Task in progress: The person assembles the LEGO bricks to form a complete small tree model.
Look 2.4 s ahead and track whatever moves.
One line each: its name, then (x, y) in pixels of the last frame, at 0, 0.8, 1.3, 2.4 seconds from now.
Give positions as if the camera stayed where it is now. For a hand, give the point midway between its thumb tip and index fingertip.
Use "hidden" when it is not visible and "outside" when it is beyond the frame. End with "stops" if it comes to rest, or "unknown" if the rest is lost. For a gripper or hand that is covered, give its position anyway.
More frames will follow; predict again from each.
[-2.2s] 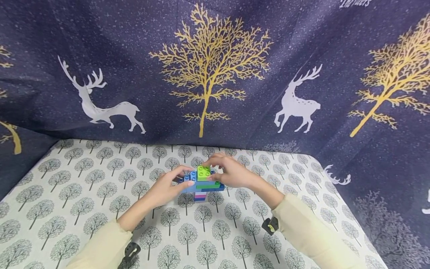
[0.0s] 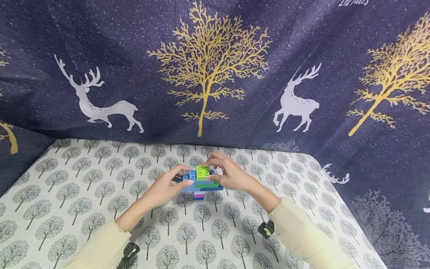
lime green LEGO brick: (202, 173) (202, 172) (202, 172) (202, 160)
left hand: (191, 176) (190, 177) (191, 177) (181, 181)
right hand: (203, 173) (203, 173) (217, 181) (218, 181)

